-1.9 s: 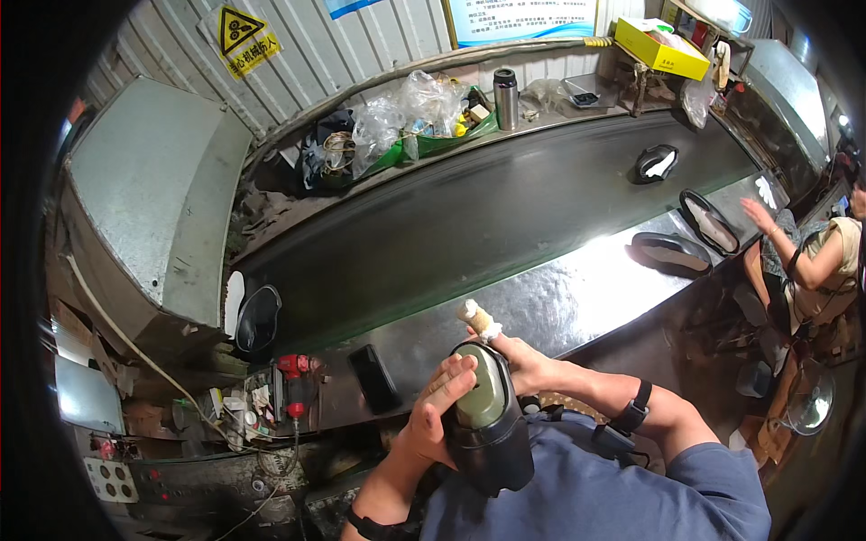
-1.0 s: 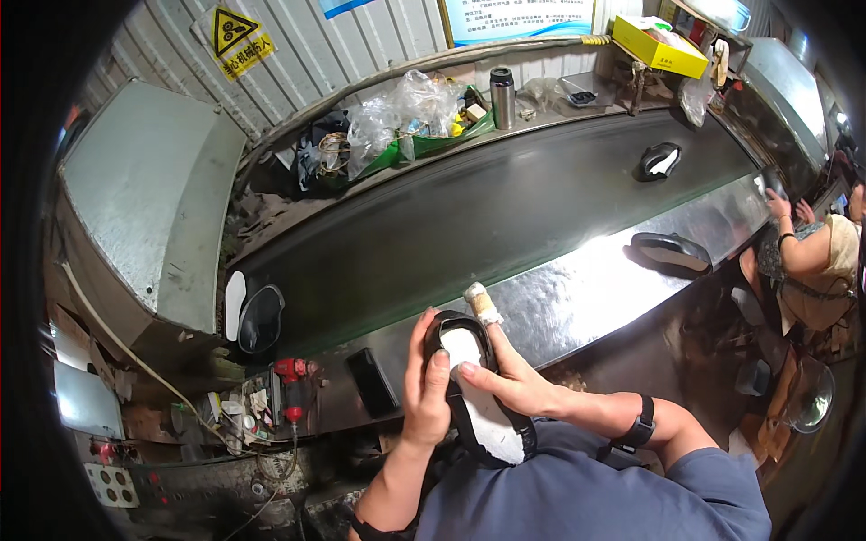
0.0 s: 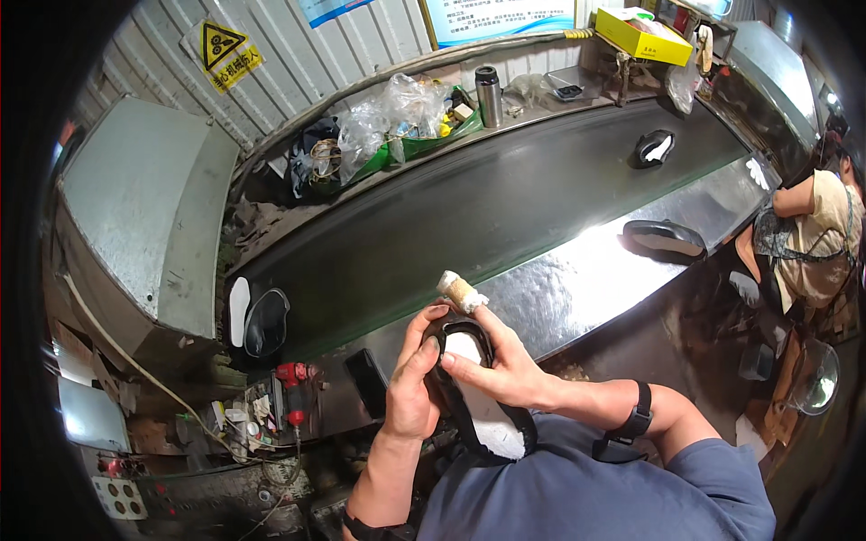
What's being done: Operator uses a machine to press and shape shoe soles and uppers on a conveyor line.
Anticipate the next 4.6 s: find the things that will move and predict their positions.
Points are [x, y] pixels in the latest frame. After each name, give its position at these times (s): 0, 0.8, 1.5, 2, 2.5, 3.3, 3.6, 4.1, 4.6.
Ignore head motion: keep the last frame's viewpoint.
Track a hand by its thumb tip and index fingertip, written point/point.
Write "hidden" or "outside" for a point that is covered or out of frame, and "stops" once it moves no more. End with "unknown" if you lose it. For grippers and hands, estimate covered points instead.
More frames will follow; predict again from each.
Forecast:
black shoe on green last with white insole: [483, 392] [483, 400] [478, 403] [470, 407] [454, 405] [448, 410] [445, 408] [453, 403] [449, 390]
left hand: [429, 341]/[444, 308] [434, 343]/[451, 326] [443, 330]/[462, 325] [431, 345]/[441, 325] [442, 367]/[443, 340] [436, 387]/[438, 356] [445, 376]/[427, 339] [435, 389]/[425, 322] [481, 423]/[434, 331]
right hand: [445, 363]/[449, 303] [455, 370]/[452, 311] [455, 372]/[468, 292] [440, 410]/[461, 310] [444, 414]/[451, 312] [434, 424]/[439, 326] [432, 422]/[438, 338] [447, 406]/[439, 333] [475, 419]/[444, 321]

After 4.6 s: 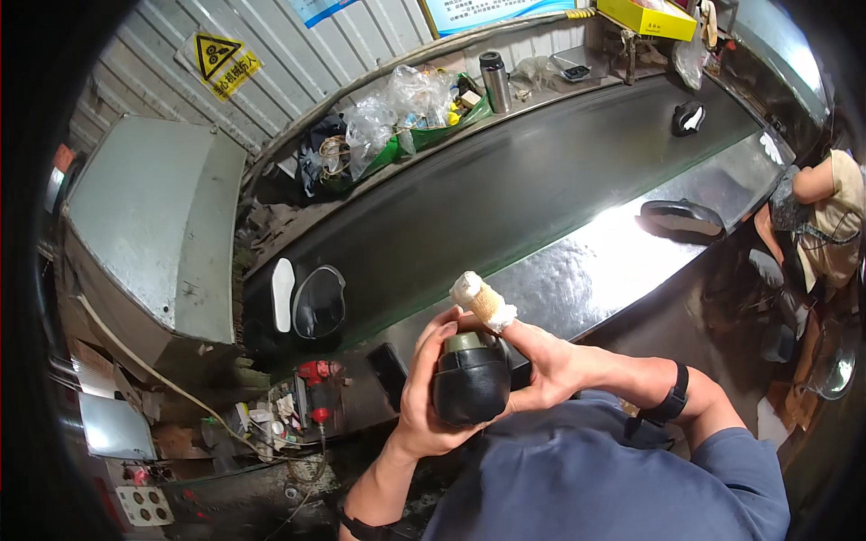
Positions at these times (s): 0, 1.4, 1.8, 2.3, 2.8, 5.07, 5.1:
black shoe on green last with white insole: [472, 379] [618, 136] stops
black leather shoe upper: [319, 302] [333, 300] [458, 299] [485, 295] [472, 309] [467, 447] [460, 449]
green shoe last with white insole: [283, 295] [283, 295] [286, 276] [318, 282] hidden [414, 309] [414, 309]
left hand: [503, 414]/[452, 322] [337, 336]/[341, 331] [310, 296]/[284, 288] [326, 325]/[302, 300] [457, 359]/[456, 340] [376, 440]/[358, 428] [380, 438]/[362, 425]
right hand: [496, 410]/[462, 311] [503, 297]/[506, 277] [494, 309]/[503, 286] [535, 291]/[518, 291] [538, 333]/[525, 345] [416, 396]/[374, 359] [418, 395]/[376, 358]

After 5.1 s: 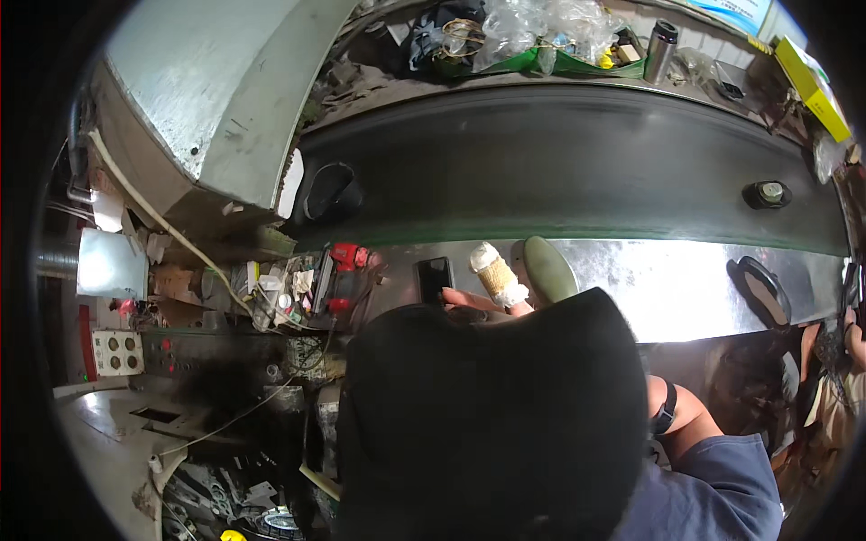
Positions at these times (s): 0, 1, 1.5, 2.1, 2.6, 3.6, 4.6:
black leather shoe upper: [490, 419] [568, 326] [559, 313] [561, 296] [571, 320] outside [327, 522]
green shoe last with white insole: [549, 272] [549, 272] [549, 272] [594, 301] [610, 326] outside outside
left hand: [414, 383]/[398, 361] [561, 337]/[575, 309] [525, 255]/[531, 263] [528, 242]/[520, 246] [545, 272]/[530, 273] outside [305, 530]/[303, 517]
right hand: [490, 362]/[461, 303] [604, 395]/[610, 297] [579, 413]/[568, 394] [551, 369]/[592, 325] [575, 392]/[597, 345] [338, 538]/[335, 532] [356, 496]/[346, 471]

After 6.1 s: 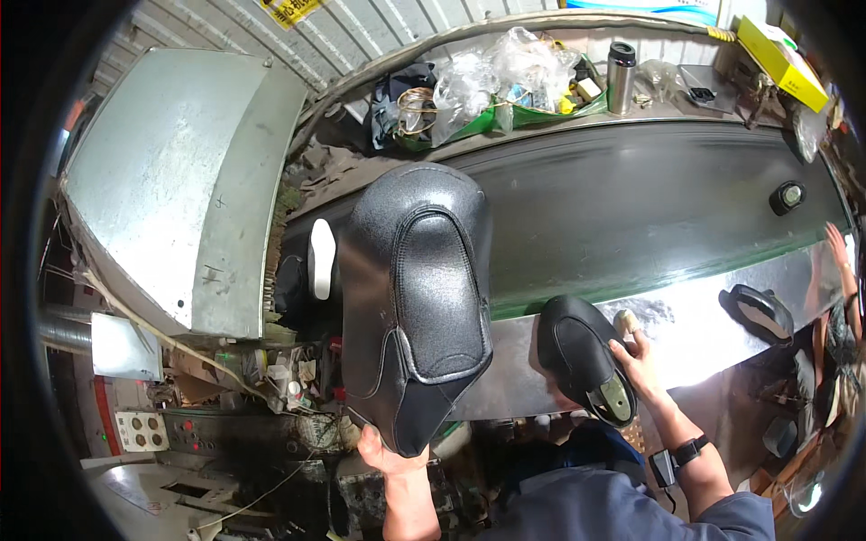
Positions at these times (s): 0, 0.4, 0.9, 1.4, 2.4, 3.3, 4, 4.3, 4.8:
black lasted shoe with pale underside: [760, 314] [760, 314] [760, 314] [770, 315] [704, 321] [747, 293] hidden hidden hidden
black leather shoe upper: [415, 304] [419, 294] [469, 282] [469, 282] [469, 282] [443, 268] [508, 324] [535, 304] [538, 331]
green shoe last with white insole: [321, 258] [321, 258] [321, 258] [321, 258] [321, 258] [321, 258] [393, 253] [456, 336] [496, 364]
black leather shoe upper: [290, 287] [290, 287] [290, 287] [290, 287] [290, 287] [290, 287] [290, 287] [290, 287] [319, 275]
left hand: [357, 433]/[370, 383] [412, 346]/[395, 345] [640, 449]/[640, 381] [589, 396]/[583, 362] [580, 336]/[585, 318] [454, 319]/[452, 312] [395, 296]/[374, 272] [477, 389]/[487, 377] [341, 301]/[312, 284]
right hand: [615, 345]/[632, 331] [636, 343]/[650, 325] [623, 376]/[633, 344] [737, 312]/[749, 278] [717, 356]/[737, 316] [527, 405]/[542, 361] [583, 349]/[587, 327] [611, 325]/[609, 305] [629, 379]/[631, 393]

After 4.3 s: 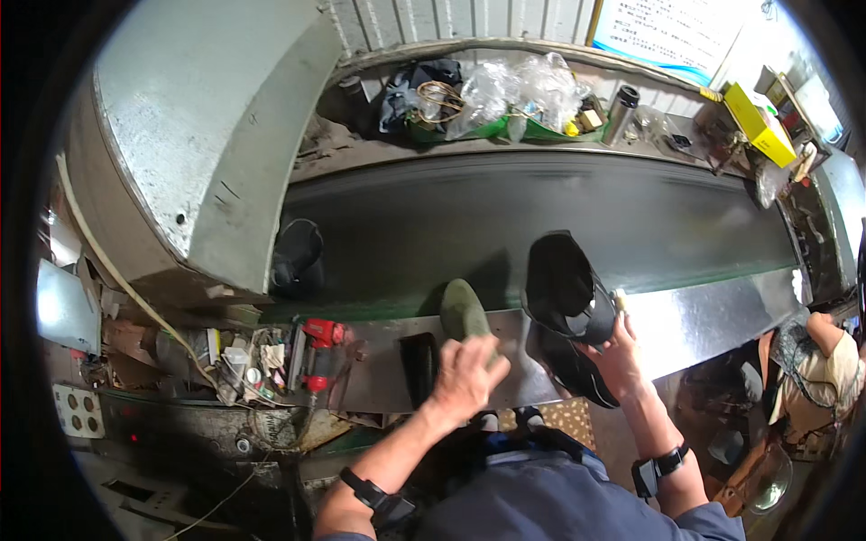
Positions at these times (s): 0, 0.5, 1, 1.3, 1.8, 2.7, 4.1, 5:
black leather shoe upper: [568, 289] [576, 313] [575, 305] [569, 314] [518, 360] [567, 360] [499, 357] [455, 490]
green shoe last with white insole: [467, 325] [506, 354] [506, 354] [506, 354] [506, 354] [506, 354] [516, 379] [493, 510]
black leather shoe upper: [298, 254] [309, 250] [366, 243] [372, 263] [434, 224] [427, 287] [388, 272] [388, 272]
left hand: [488, 378]/[502, 365] [325, 283]/[297, 259] [328, 316]/[341, 291] [335, 371]/[355, 328] [471, 310]/[494, 319] [364, 356]/[376, 357] [463, 308]/[456, 319] [395, 474]/[375, 475]
right hand: [621, 316]/[614, 302] [634, 364]/[636, 375] [631, 351]/[613, 346] [631, 350]/[620, 342] [557, 436]/[557, 422] [616, 395]/[619, 368] [519, 419]/[544, 368] [471, 477]/[471, 441]

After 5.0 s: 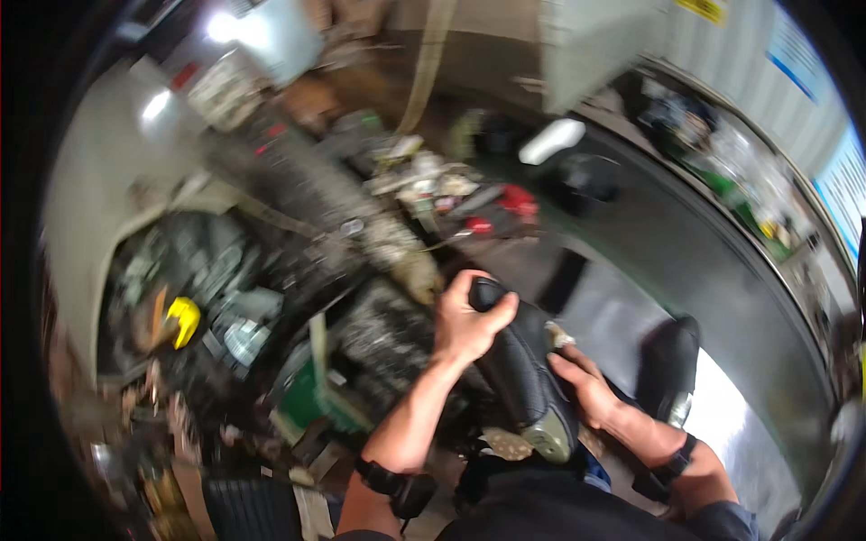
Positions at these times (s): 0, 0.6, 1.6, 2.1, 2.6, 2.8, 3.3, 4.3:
black leather shoe upper: [521, 365] [292, 387] [299, 365] [311, 373] [309, 372] [309, 370] [315, 363] hidden
green shoe last with white insole: [536, 403] [312, 419] [310, 388] [318, 392] [317, 390] [318, 391] [338, 389] hidden
left hand: [512, 296]/[494, 287] [235, 404]/[247, 396] [270, 382]/[282, 368] [277, 379]/[287, 368] [273, 378]/[282, 374] [273, 380]/[283, 367] [285, 430]/[292, 430] [328, 370]/[333, 364]
right hand: [554, 357]/[559, 348] [291, 390]/[289, 378] [292, 350]/[309, 330] [295, 348]/[312, 330] [290, 342]/[308, 329] [293, 341]/[308, 332] [416, 313]/[441, 290] [602, 276]/[644, 276]

